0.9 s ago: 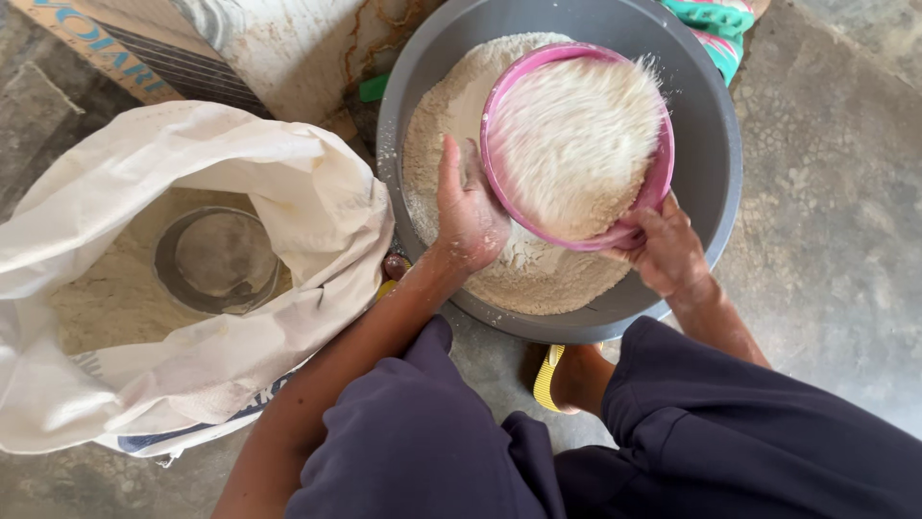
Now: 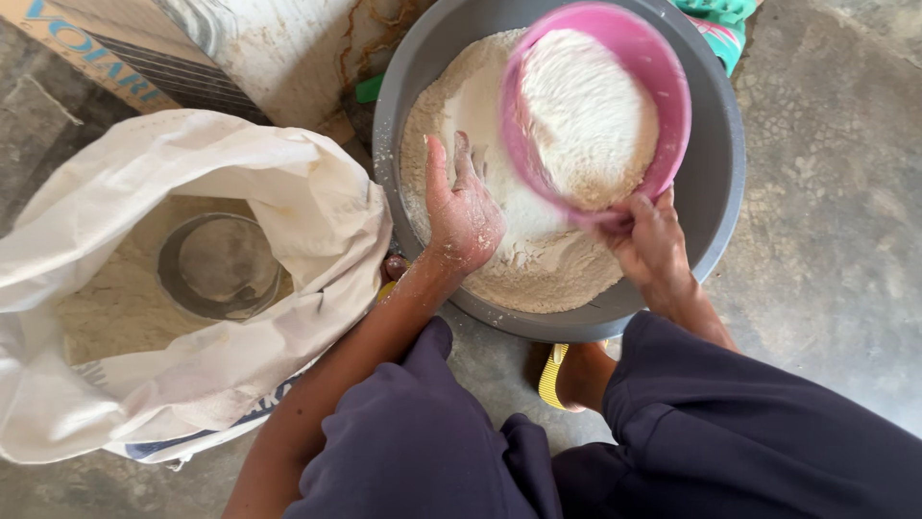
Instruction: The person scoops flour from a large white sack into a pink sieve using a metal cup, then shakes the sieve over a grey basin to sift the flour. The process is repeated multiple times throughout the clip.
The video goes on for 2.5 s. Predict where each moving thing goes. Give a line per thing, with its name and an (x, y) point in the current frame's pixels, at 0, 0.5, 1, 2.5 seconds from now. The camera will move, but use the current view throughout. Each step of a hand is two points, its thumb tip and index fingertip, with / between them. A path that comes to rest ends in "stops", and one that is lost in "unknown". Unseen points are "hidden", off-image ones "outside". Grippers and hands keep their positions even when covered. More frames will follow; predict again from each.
left hand: (422, 145)/(474, 129) (425, 140)/(452, 121) stops
right hand: (620, 205)/(635, 162) (621, 202)/(634, 166) (621, 197)/(639, 152) (624, 190)/(650, 139)

